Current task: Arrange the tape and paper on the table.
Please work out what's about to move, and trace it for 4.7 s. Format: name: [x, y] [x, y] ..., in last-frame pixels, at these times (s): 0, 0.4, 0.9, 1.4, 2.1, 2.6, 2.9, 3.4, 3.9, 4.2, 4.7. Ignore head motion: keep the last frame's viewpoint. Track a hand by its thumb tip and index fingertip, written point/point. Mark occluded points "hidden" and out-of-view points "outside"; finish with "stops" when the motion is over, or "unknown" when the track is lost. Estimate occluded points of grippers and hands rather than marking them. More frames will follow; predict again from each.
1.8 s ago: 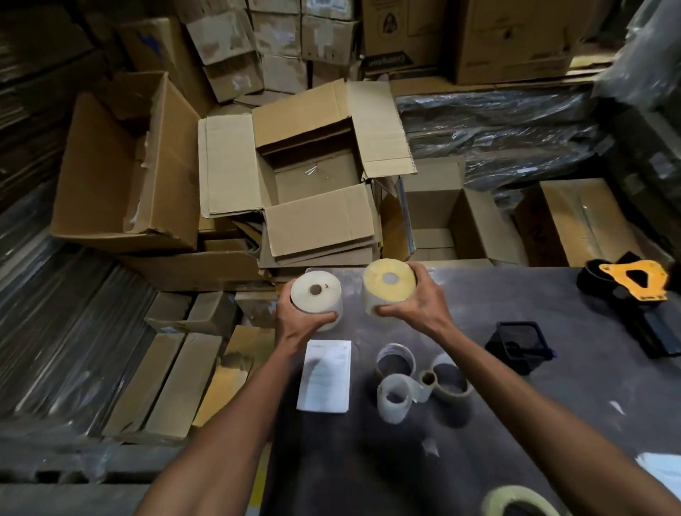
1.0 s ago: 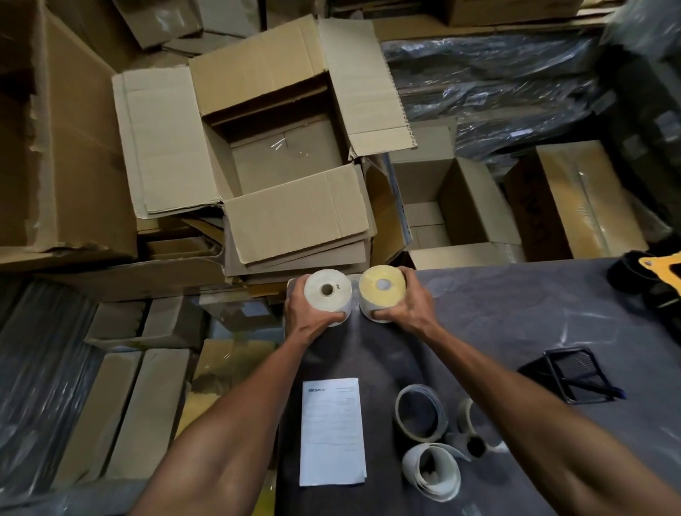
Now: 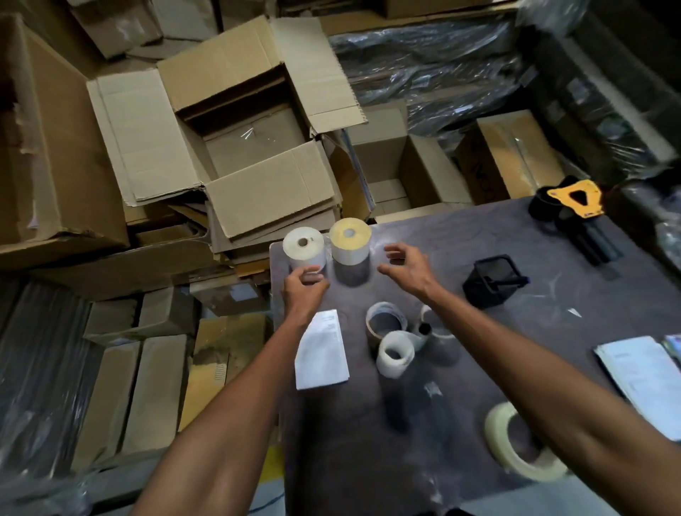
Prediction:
tape roll with brown core: [524, 442] [524, 442] [523, 436] [518, 429] [534, 404] [478, 270] [439, 239] [421, 232] [408, 230] stops
tape roll with white printed core: hidden [629, 437] [640, 456] [643, 451] [629, 420] [581, 262] [519, 216] [481, 214] [457, 220] stops
left hand: [326, 284]/[319, 271] [447, 356]/[455, 347] [584, 500]/[513, 425] [578, 485]/[497, 411] [589, 450]/[530, 386] [525, 293]/[477, 252] [475, 255]/[427, 222] [453, 239]/[408, 224] [435, 238]/[393, 224] [434, 247]/[379, 223] [443, 256]/[421, 239]
right hand: [379, 269]/[388, 249] [468, 338]/[463, 325] [608, 449]/[602, 424] [622, 482]/[629, 405] [610, 455]/[624, 373] [565, 297]/[591, 229] [511, 241]/[527, 192] [479, 236]/[485, 196] [460, 241]/[463, 200] [463, 247]/[467, 198] [492, 253]/[493, 224]

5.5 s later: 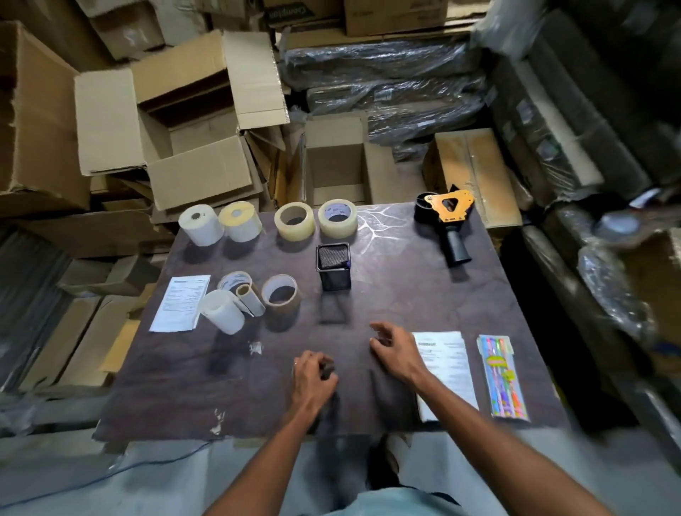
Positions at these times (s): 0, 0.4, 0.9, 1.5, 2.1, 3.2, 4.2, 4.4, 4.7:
stack of printed papers: [447, 372] [447, 372] [436, 368] [431, 369] [430, 367] [415, 331] [392, 331] [363, 334] [297, 338]
left hand: [335, 381]/[333, 372] [363, 430]/[359, 407] [422, 412]/[415, 379] [428, 403]/[419, 372] [426, 404]/[415, 376] [399, 354]/[411, 345] [375, 355]/[382, 340] [342, 358]/[345, 339] [278, 366]/[276, 345]
right hand: [373, 346]/[373, 329] [416, 389]/[416, 370] [455, 400]/[463, 376] [442, 388]/[464, 358] [437, 373]/[456, 360] [450, 352]/[437, 341] [424, 352]/[414, 338] [391, 349]/[379, 331] [328, 349]/[316, 329]

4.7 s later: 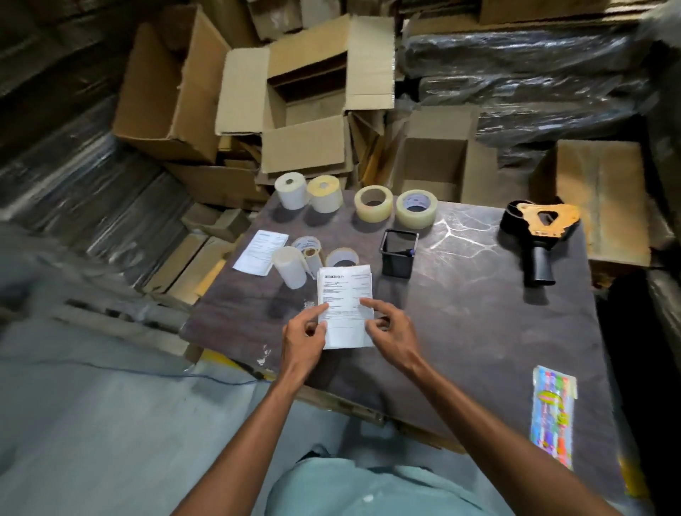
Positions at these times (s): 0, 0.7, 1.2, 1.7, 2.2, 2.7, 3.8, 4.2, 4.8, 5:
stack of printed papers: [346, 306] [242, 236] [257, 241] [259, 247] stops
plastic pen packet with yellow header: [553, 415] [553, 415] [553, 415] [553, 415] [553, 415] [553, 415] [549, 397] [528, 385] [432, 327] [406, 311]
left hand: [322, 323]/[325, 305] [218, 246]/[222, 237] [240, 246]/[244, 241] [242, 254]/[247, 247] [239, 254]/[244, 246] [249, 227]/[254, 223] [498, 393]/[506, 382] [499, 388]/[504, 377] [434, 330]/[433, 324] [409, 313]/[406, 307]
right hand: [369, 323]/[364, 302] [251, 247]/[254, 233] [260, 251]/[267, 240] [263, 257]/[271, 247] [261, 257]/[273, 247] [271, 228]/[275, 219] [532, 400]/[554, 397] [516, 395]/[537, 386] [446, 337]/[454, 325] [408, 340]/[420, 326]

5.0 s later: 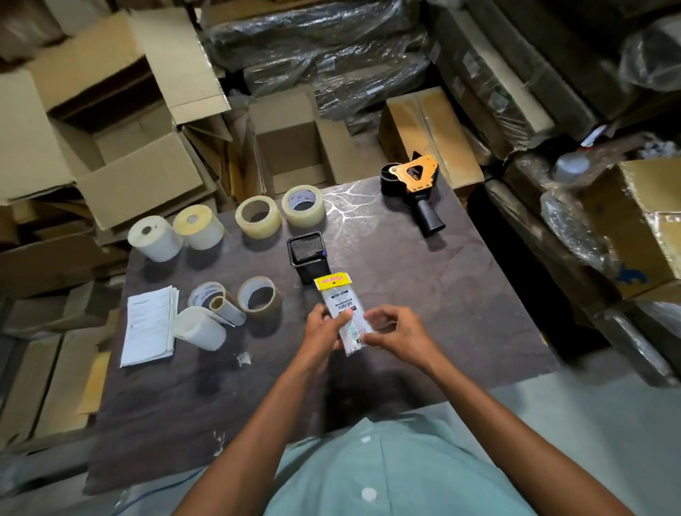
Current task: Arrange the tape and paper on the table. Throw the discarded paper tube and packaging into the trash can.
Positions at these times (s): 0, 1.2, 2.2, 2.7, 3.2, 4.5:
plastic pen packet with yellow header: [345, 313] [312, 319] [309, 301] [281, 318] [303, 343] [303, 329]
bunch of colored pens: hidden hidden [367, 336] [357, 337] [359, 263] [314, 252]
left hand: [350, 316]/[344, 310] [323, 324]/[334, 313] [321, 287]/[334, 284] [280, 304]/[292, 301] [307, 337]/[296, 328] [267, 351]/[264, 340]
right hand: [363, 342]/[366, 323] [359, 357]/[349, 351] [362, 323]/[351, 325] [367, 340]/[363, 334] [376, 275]/[377, 270] [343, 278]/[337, 285]

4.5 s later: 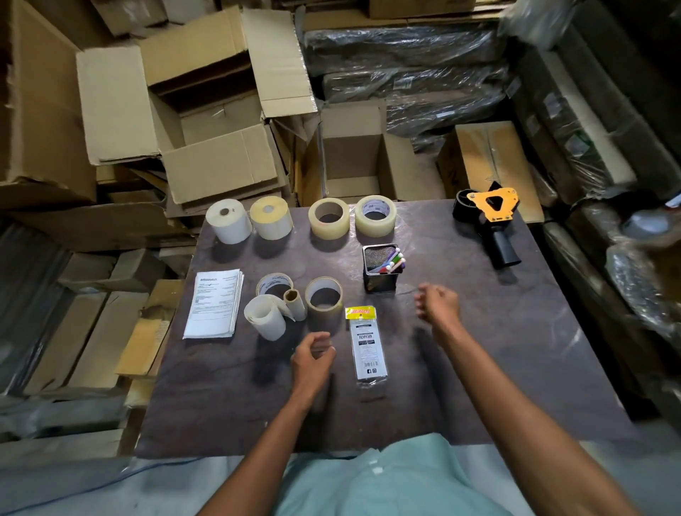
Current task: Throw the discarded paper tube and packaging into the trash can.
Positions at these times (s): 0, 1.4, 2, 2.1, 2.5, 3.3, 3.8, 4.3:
white paper roll with small cardboard tube: [271, 314] [392, 342] [576, 339] [597, 340] [602, 349] [510, 385] [504, 384] [504, 384]
left hand: [329, 352]/[328, 341] [406, 339]/[396, 325] [640, 333]/[615, 326] [665, 332]/[636, 324] [664, 337]/[644, 334] [553, 375]/[535, 363] [560, 367]/[547, 367] [615, 335]/[608, 335]
right hand: [416, 295]/[410, 301] [420, 341]/[419, 331] [660, 343]/[645, 339] outside/[666, 338] [678, 348]/[675, 351] [551, 381]/[548, 384] [566, 389]/[563, 384] [615, 351]/[609, 344]

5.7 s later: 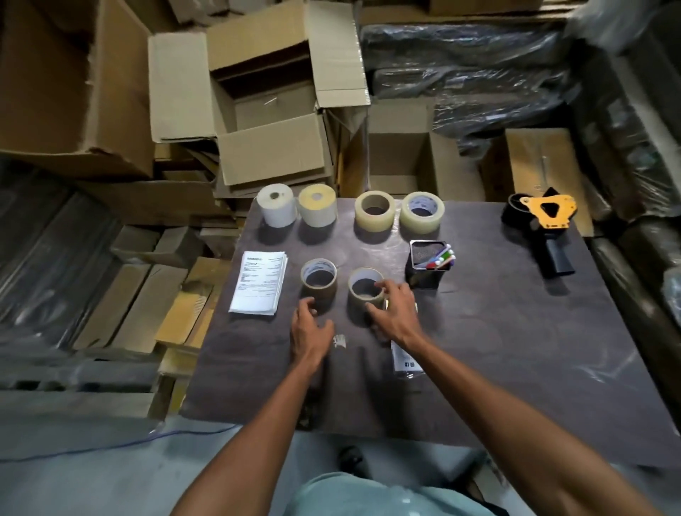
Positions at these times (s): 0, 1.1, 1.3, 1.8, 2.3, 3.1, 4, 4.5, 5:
empty cardboard tape core: [318, 279] [329, 294] [369, 308] [568, 331] outside [615, 376] [657, 383] hidden hidden
empty cardboard tape core: [366, 288] [374, 304] [419, 315] [620, 345] outside [629, 403] [655, 377] hidden hidden
left hand: [328, 324]/[313, 304] [349, 310]/[324, 286] [389, 330]/[365, 298] [581, 358]/[561, 311] outside [632, 391]/[607, 367] [655, 365]/[647, 363] [652, 342]/[653, 342] [469, 350]/[477, 345]
right hand: [367, 309]/[375, 291] [366, 324]/[390, 295] [408, 334]/[436, 307] [601, 361]/[639, 339] outside [622, 398]/[629, 406] [658, 374]/[651, 371] [668, 356]/[660, 349] [516, 350]/[512, 340]

